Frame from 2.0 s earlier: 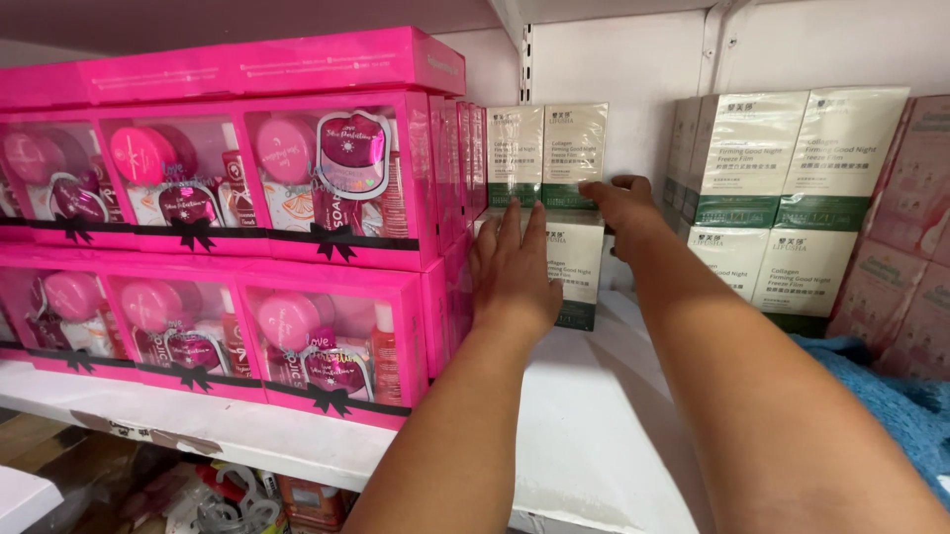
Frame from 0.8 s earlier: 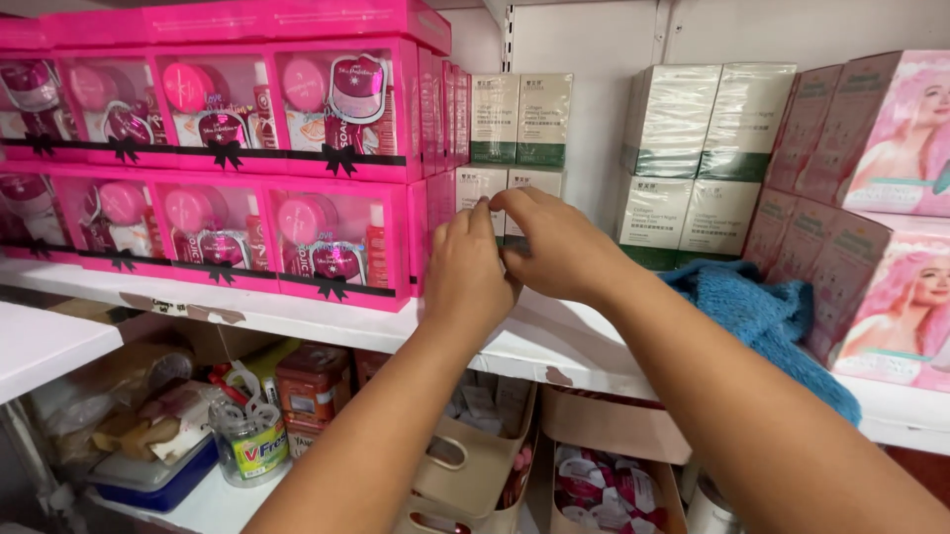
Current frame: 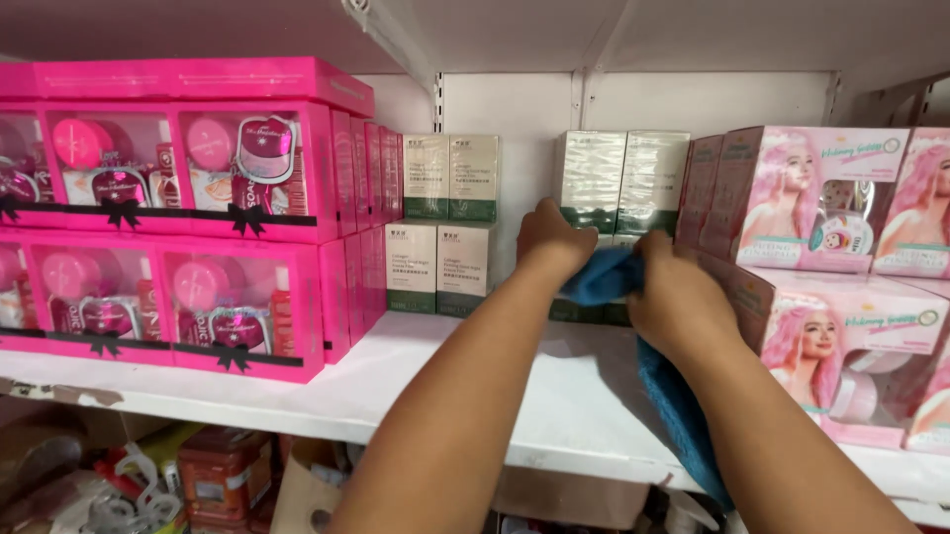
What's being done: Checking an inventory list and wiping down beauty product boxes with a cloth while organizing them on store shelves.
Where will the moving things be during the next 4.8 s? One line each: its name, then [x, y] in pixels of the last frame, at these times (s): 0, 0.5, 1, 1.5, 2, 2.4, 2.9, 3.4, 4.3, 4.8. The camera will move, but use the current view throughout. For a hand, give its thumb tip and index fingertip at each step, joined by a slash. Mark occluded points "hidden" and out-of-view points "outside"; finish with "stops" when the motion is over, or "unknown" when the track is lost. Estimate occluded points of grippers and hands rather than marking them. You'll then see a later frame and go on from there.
blue cleaning cloth: [641, 326] [631, 261] [633, 249] [629, 251] [609, 255] [493, 284] [423, 271] [436, 275] [401, 308] [356, 371]
cream and green collagen box: [591, 181] [592, 173] [594, 175] [588, 176] [536, 207] [448, 305] [428, 331] [427, 341] [398, 318] [391, 298]
left hand: [596, 238]/[562, 215] [610, 200]/[557, 198] [600, 204]/[553, 197] [589, 206]/[543, 204] [546, 240]/[489, 229] [467, 311]/[450, 276] [456, 336]/[446, 284] [464, 380]/[451, 290] [395, 298]/[417, 293] [377, 301]/[440, 301]
right hand: [639, 303]/[639, 259] [667, 262]/[678, 220] [666, 257]/[679, 214] [664, 261]/[673, 210] [634, 258]/[650, 203] [543, 269]/[503, 203] [445, 256]/[447, 210] [438, 273]/[473, 222] [456, 315]/[432, 259] [410, 419]/[377, 382]

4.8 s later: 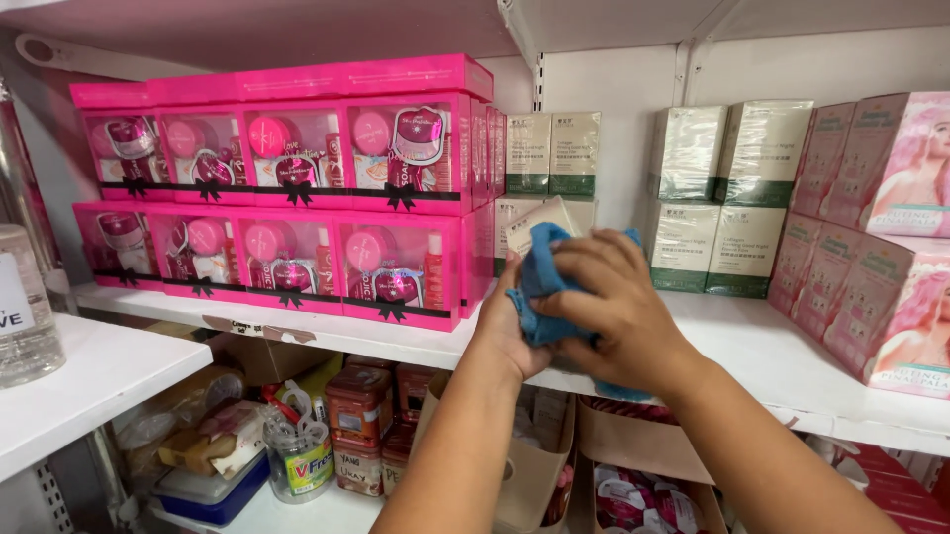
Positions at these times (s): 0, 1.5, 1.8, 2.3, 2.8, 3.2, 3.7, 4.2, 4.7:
blue cleaning cloth: [546, 289] [626, 294] [619, 282] [747, 312] stops
cream and green collagen box: [534, 245] [545, 247] [553, 258] [558, 244] [572, 144] [546, 127] [529, 143] [523, 144] [520, 141]
left hand: [511, 251]/[565, 252] [536, 242]/[543, 246] [557, 249]/[554, 251] [555, 229]/[516, 206] [589, 234]/[509, 181] [561, 281]/[528, 212] [560, 284]/[529, 216] [551, 275]/[527, 210] [548, 268]/[530, 210]
right hand: [563, 340]/[544, 305] [598, 240]/[585, 237] [597, 229]/[599, 192] [641, 306]/[621, 263] [578, 171]/[586, 159] [554, 149]/[571, 131] [542, 170]/[567, 148] [533, 189]/[530, 178] [546, 160]/[547, 157]

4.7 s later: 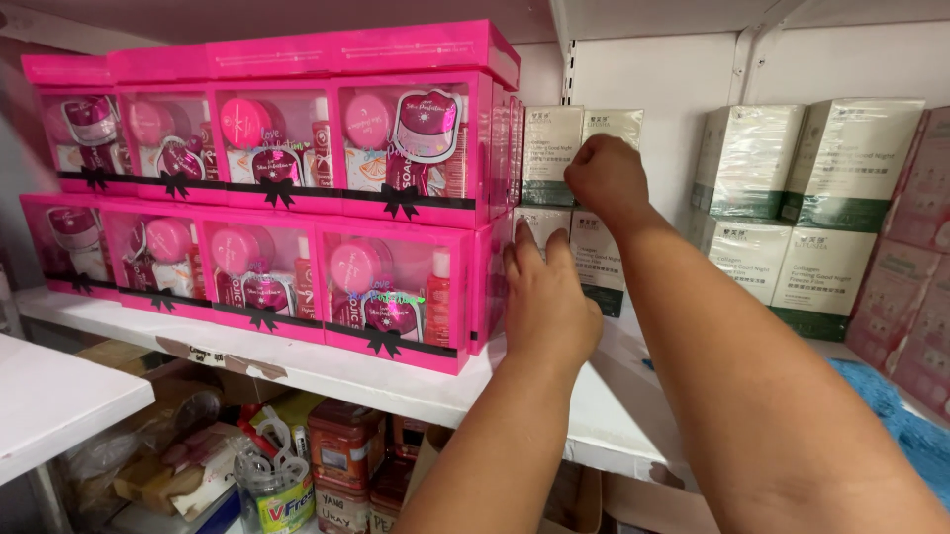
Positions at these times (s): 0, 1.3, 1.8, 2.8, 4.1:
blue cleaning cloth: [898, 415] [874, 300] [867, 313] [660, 355] [648, 338]
cream and green collagen box: [744, 264] [744, 264] [738, 271] [563, 307] [568, 320]
left hand: [579, 306]/[558, 234] [702, 256]/[722, 191] [729, 268]/[716, 208] [604, 313]/[556, 253] [594, 304]/[576, 276]
right hand: [576, 174]/[577, 171] [833, 261]/[886, 207] [821, 266]/[890, 218] [640, 334]/[589, 271] [607, 244]/[582, 213]

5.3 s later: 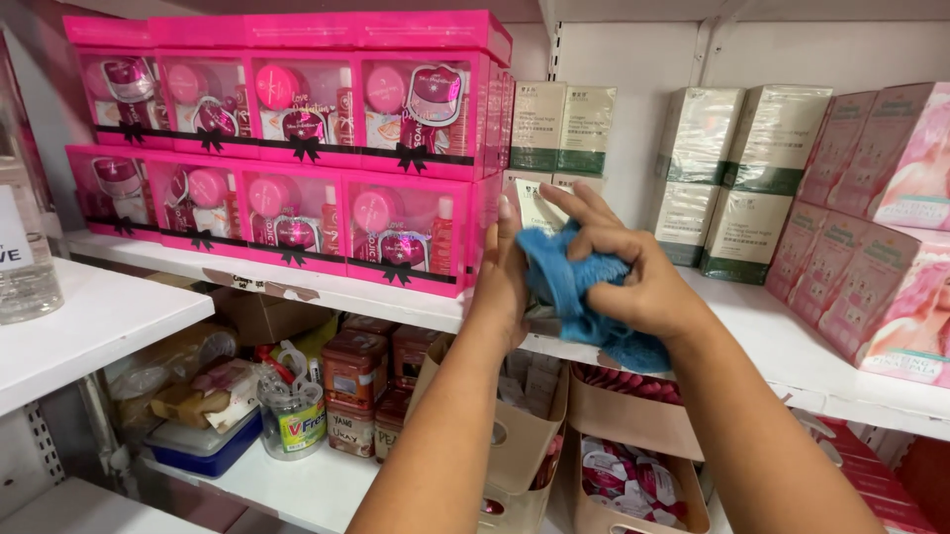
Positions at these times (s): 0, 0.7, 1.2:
blue cleaning cloth: [579, 289] [554, 265] [610, 249]
cream and green collagen box: [537, 237] [527, 217] [551, 205]
left hand: [497, 204]/[505, 206] [502, 217]/[518, 212] [534, 216]/[553, 210]
right hand: [593, 288]/[578, 262] [562, 292]/[546, 238] [595, 231]/[614, 181]

